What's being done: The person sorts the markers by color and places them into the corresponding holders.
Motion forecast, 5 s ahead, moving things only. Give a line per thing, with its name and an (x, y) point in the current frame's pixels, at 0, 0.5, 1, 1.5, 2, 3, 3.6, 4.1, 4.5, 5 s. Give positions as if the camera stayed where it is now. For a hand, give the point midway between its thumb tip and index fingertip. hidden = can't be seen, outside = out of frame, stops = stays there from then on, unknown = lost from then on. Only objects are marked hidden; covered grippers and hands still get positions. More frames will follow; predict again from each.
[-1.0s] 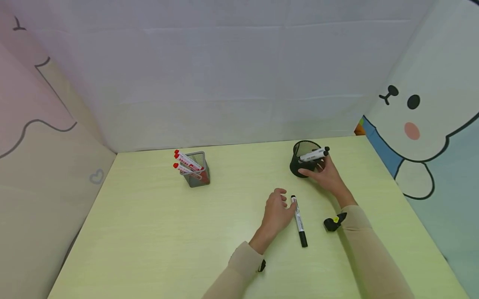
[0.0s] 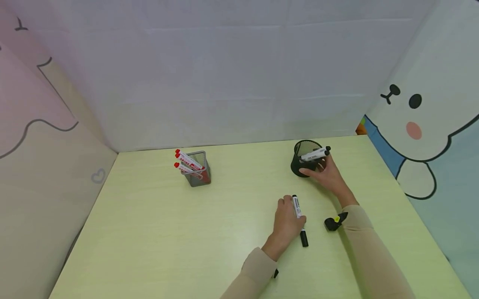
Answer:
white marker with black cap: (300, 221) (298, 219) (298, 216) (298, 208) (297, 199) (291, 173) (288, 155) (293, 146) (299, 146) (309, 149)
left hand: (297, 207) (296, 206) (296, 205) (295, 197) (294, 187) (289, 165) (286, 149) (292, 141) (300, 138) (312, 145)

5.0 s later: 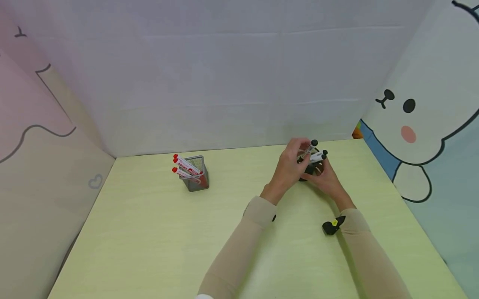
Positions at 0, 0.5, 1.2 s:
left hand: (309, 149) (311, 155) (310, 161)

